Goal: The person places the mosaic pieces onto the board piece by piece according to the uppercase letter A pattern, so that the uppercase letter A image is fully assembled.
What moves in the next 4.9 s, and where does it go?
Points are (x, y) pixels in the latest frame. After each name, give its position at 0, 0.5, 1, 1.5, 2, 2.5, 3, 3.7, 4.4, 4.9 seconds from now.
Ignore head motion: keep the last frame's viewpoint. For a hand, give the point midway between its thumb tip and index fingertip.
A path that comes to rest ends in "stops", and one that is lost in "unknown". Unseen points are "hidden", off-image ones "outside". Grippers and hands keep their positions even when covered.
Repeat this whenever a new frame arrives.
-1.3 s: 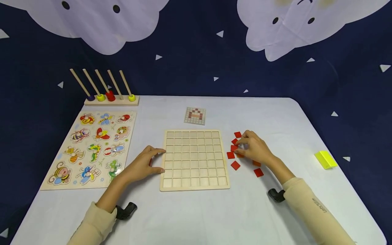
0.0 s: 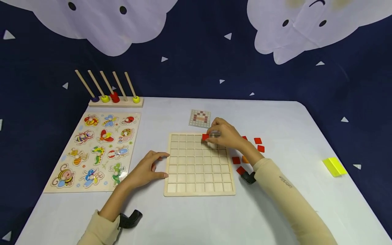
red square mosaic tile: (244, 138) (244, 138) (244, 138) (244, 138) (244, 138) (244, 139) (230, 135) (198, 139) (190, 144) (190, 144)
right hand: (208, 139) (201, 137) (199, 140) (207, 134) (243, 138) (247, 140) (233, 136) (200, 140) (192, 146) (197, 141)

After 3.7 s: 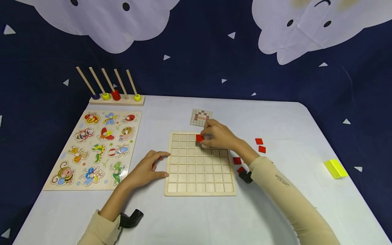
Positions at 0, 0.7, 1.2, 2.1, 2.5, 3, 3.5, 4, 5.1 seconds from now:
red square mosaic tile: (200, 138) (191, 144) stops
red square mosaic tile: (243, 147) (243, 147) (243, 147) (242, 146) (242, 146) (235, 144) (217, 146) (205, 146) (187, 149)
right hand: (202, 140) (193, 146) (198, 140) (244, 147) (244, 147) (236, 146) (217, 148) (206, 148) (188, 150)

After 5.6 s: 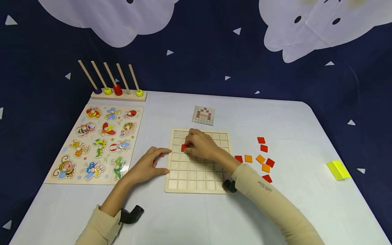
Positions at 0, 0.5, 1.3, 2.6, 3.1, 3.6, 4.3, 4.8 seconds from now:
red square mosaic tile: (261, 140) (261, 140) hidden (246, 138) (218, 141) (195, 151) (184, 156) (184, 156)
right hand: (185, 150) (185, 150) (246, 138) (247, 139) (219, 143) (196, 152) (184, 158) (188, 156)

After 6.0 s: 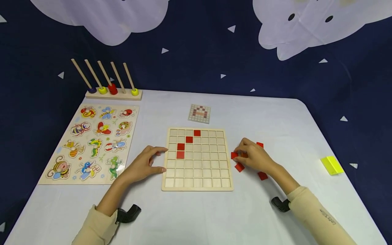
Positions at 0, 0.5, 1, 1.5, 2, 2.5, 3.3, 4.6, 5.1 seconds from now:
red square mosaic tile: (234, 155) (228, 152) (199, 158) (183, 162) (179, 164) stops
red square mosaic tile: (239, 167) (239, 167) (239, 167) (239, 167) (239, 167) (239, 167) (240, 166) (207, 141) (204, 140)
right hand: (235, 158) (228, 155) (200, 160) (183, 164) (180, 165) (186, 162) (240, 169) (207, 143) (204, 142)

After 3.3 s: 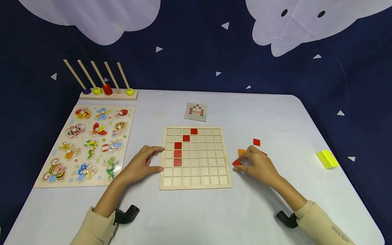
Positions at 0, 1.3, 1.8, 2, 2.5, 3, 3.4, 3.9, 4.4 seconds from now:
red square mosaic tile: (237, 163) (204, 139) stops
red square mosaic tile: (257, 142) (257, 142) (257, 142) (257, 142) (257, 142) (257, 142) (257, 142) (248, 140) (217, 143)
right hand: (238, 166) (204, 141) (201, 140) (201, 140) (206, 136) (248, 136) (258, 143) (250, 141) (219, 145)

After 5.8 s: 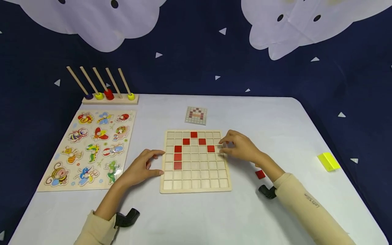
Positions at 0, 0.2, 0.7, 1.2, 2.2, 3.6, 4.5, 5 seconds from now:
red square mosaic tile: hidden hidden (263, 158) (263, 157) (235, 152) (212, 155) stops
right hand: (220, 149) (234, 150) (265, 156) (267, 160) (238, 155) (214, 158) (227, 159) (255, 172)

